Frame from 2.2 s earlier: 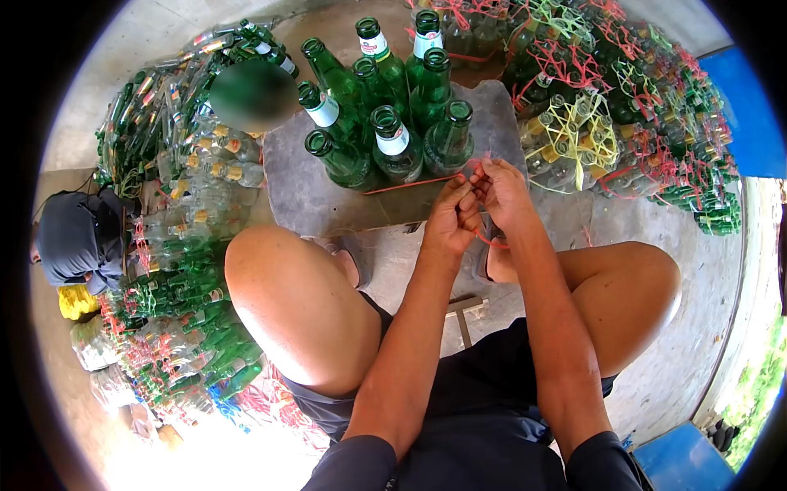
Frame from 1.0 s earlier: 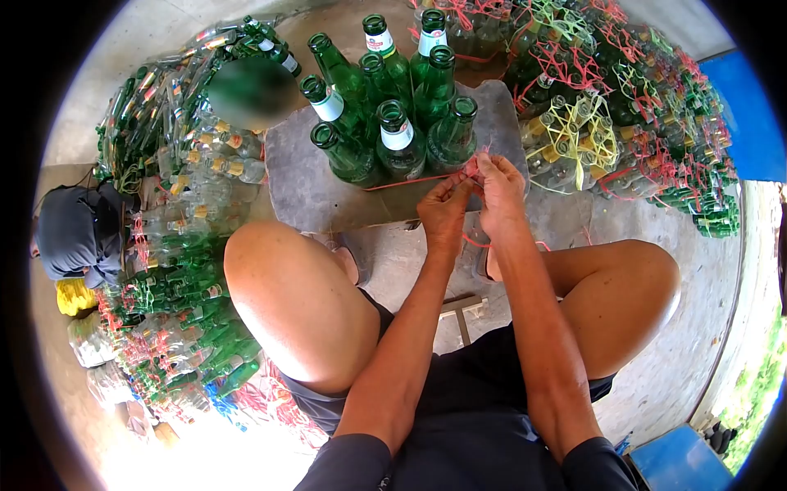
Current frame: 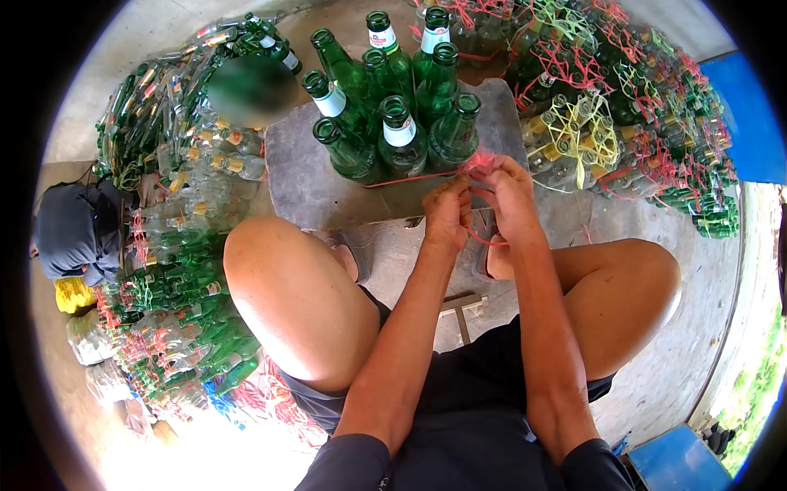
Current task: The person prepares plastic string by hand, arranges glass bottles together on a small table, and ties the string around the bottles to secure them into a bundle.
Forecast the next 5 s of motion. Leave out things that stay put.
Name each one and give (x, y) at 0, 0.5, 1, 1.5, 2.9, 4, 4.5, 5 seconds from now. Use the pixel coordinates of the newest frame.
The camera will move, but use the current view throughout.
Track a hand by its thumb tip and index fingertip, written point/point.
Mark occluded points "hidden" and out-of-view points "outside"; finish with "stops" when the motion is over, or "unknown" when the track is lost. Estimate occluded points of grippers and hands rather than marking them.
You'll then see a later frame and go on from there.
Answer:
left hand: (466, 176)/(464, 182) (465, 175)/(458, 185) (465, 175)/(450, 187) (460, 173)/(449, 181) (460, 175)/(455, 183) (457, 173)/(445, 183) (457, 174)/(442, 183) (455, 175)/(453, 178)
right hand: (486, 167)/(481, 161) (471, 173)/(468, 172) (468, 170)/(464, 176) (471, 169)/(467, 173) (467, 171)/(462, 180) (472, 166)/(463, 175) (470, 165)/(464, 177) (473, 160)/(467, 170)

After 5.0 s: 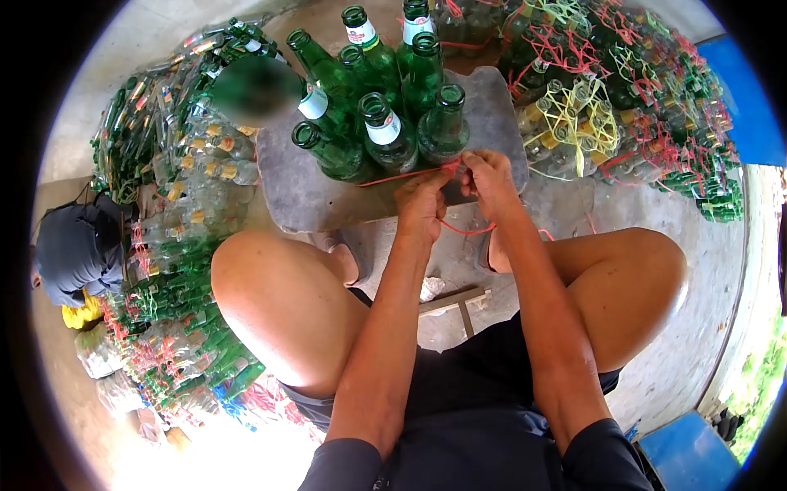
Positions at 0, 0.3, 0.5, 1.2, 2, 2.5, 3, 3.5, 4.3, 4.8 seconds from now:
red plastic string: (444, 167) (444, 166) (445, 166) (446, 169) (446, 167) (448, 168) (453, 166) (450, 170) (460, 162) (457, 167)
left hand: (448, 169)/(446, 172) (450, 171)/(447, 173) (447, 172)/(450, 176) (447, 183)/(447, 186) (448, 190)/(451, 194) (461, 197)/(468, 212) (479, 248)/(479, 251) (464, 279)/(471, 266) (320, 435)/(326, 430) (262, 341)/(270, 336)
right hand: (466, 152)/(460, 163) (474, 158)/(470, 165) (454, 173)/(464, 175) (464, 170)/(459, 174) (456, 167)/(450, 175) (455, 180)/(449, 193) (488, 192)/(482, 197) (486, 205)/(487, 207) (483, 217)/(489, 215) (478, 229)/(481, 220)

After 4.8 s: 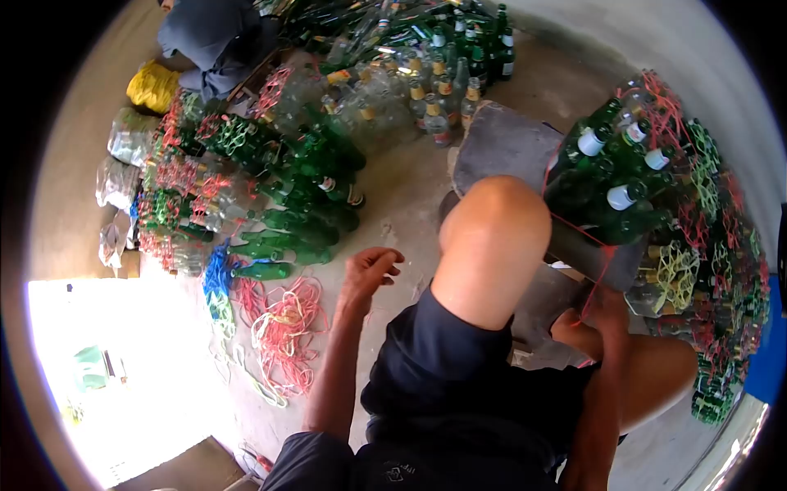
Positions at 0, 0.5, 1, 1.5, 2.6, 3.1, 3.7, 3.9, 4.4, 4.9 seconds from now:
green glass bottle with white labels: (264, 270) (264, 270) (264, 270) (301, 265) (516, 149) (527, 152) stops
left hand: (391, 255)/(398, 257) (327, 268)/(329, 267) (285, 254)/(272, 248) (288, 261)/(284, 266) (541, 119)/(532, 109) (561, 131)/(554, 119) (558, 140)/(548, 115) (585, 134)/(573, 103) (653, 214)/(665, 192) (644, 211)/(639, 194)
right hand: (596, 299)/(599, 295) (612, 311)/(614, 300) (611, 314)/(612, 308) (618, 316)/(623, 307) (628, 328)/(632, 320) (629, 330)/(634, 322) (635, 334)/(639, 325) (643, 339)/(645, 328) (642, 343)/(644, 334) (660, 322)/(659, 316)

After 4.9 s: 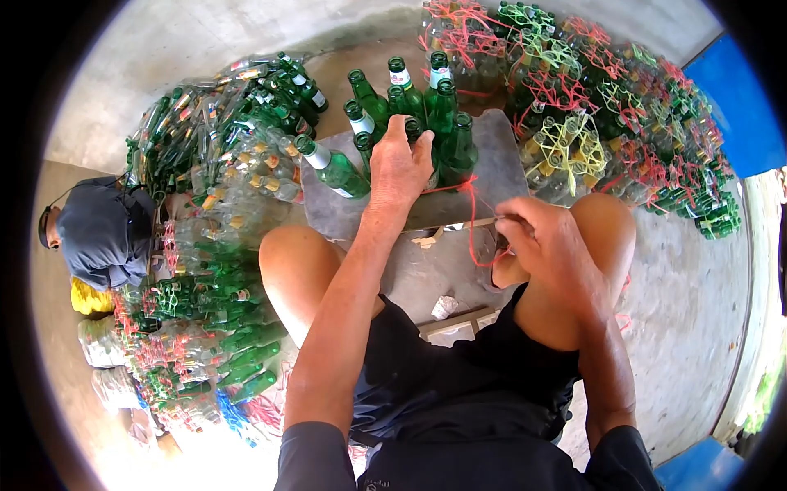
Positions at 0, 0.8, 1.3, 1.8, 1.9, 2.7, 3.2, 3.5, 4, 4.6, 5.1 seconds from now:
green glass bottle with white neck label: (421, 155) (422, 161) (421, 163) (427, 168) (428, 168) stops
green glass bottle with red-and-white neck label: (403, 87) (403, 87) (403, 87) (403, 87) (403, 87) (393, 88) (386, 83) (380, 81) stops
left hand: (430, 138)/(415, 129) (430, 138)/(410, 138) (430, 148)/(412, 141) (425, 150)/(406, 141) (424, 150)/(406, 139) (422, 147)/(405, 137) (422, 147)/(405, 137) (422, 148)/(405, 137) (421, 149)/(405, 139) (420, 152)/(403, 140) (424, 170)/(415, 163)
right hand: (509, 223)/(509, 217) (502, 177)/(503, 163) (489, 134)/(490, 122) (407, 65)/(397, 45) (398, 67)/(391, 46) (394, 75)/(395, 58) (392, 70)/(393, 53) (381, 81)/(390, 67) (392, 104)/(394, 86) (392, 100)/(391, 79) (299, 138)/(295, 122)

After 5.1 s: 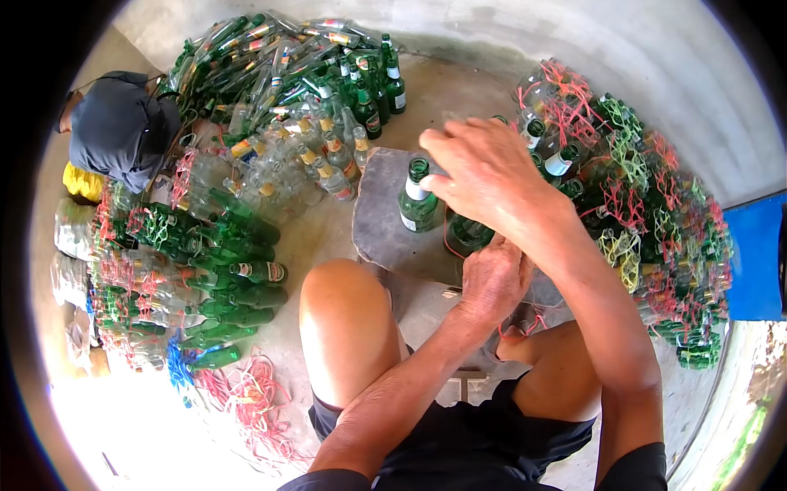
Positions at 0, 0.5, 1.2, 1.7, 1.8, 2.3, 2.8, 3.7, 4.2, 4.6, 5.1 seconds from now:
green glass bottle with white labels: (418, 199) (419, 194) (610, 170) (569, 193) (563, 197) (556, 197) (533, 205) (524, 212) (517, 218) (518, 218) (523, 214)
green glass bottle with white neck label: (510, 248) (512, 247) (521, 251) (520, 254) (520, 254) (519, 256) (519, 262) (520, 265) (521, 263) (525, 258) (527, 255)
left hand: (527, 263)/(521, 250) (527, 259)/(521, 243) (542, 254)/(525, 233) (540, 256)/(524, 236) (541, 257)/(525, 237) (539, 259)/(524, 238) (536, 266)/(525, 245) (537, 270)/(525, 250) (538, 268)/(525, 246) (541, 263)/(528, 244) (541, 262)/(527, 241)
right hand: (437, 172)/(442, 152) (417, 167)/(436, 154) (699, 131)/(707, 158) (626, 163)/(643, 171) (616, 166)/(639, 176) (602, 162)/(629, 175) (556, 188)/(578, 188) (540, 198)/(565, 195) (527, 211)/(547, 200) (528, 211)/(545, 201) (540, 183)/(559, 180)

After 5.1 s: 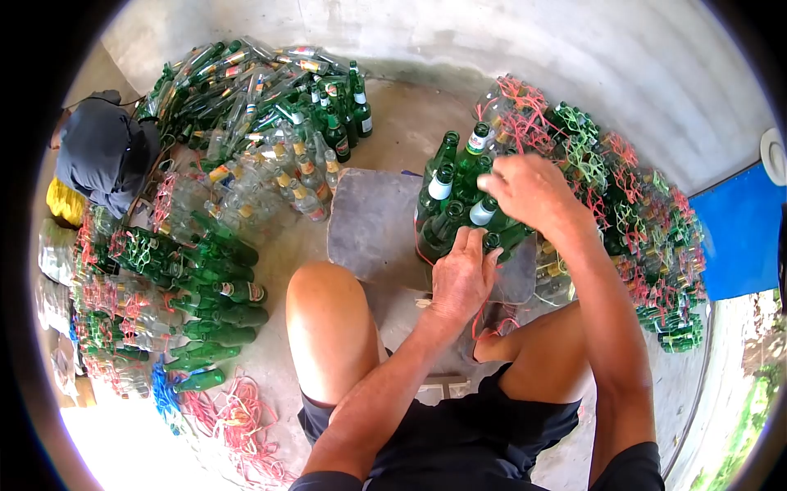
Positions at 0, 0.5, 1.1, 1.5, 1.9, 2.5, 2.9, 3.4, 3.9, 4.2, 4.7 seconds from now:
red plastic string: (477, 322) (477, 322) (477, 322) (477, 322) (477, 322) (514, 284) (531, 293) (555, 302) (562, 270) (545, 243) (543, 228)
left hand: (497, 251)/(482, 234) (495, 249)/(482, 232) (497, 247)/(484, 229) (498, 247)/(487, 230) (502, 252)/(491, 232) (500, 260)/(493, 241) (487, 265)/(481, 245) (510, 283)/(509, 256) (531, 251)/(516, 219) (525, 244)/(517, 220) (522, 244)/(516, 222)
right hand: (488, 182)/(506, 178) (482, 138)/(487, 127) (483, 137)/(489, 127) (502, 153)/(502, 144) (562, 205)/(558, 203) (495, 294)/(491, 300) (529, 283)/(529, 284) (551, 270)/(559, 277) (543, 240)/(557, 245) (535, 217)/(547, 224) (539, 213)/(553, 217)

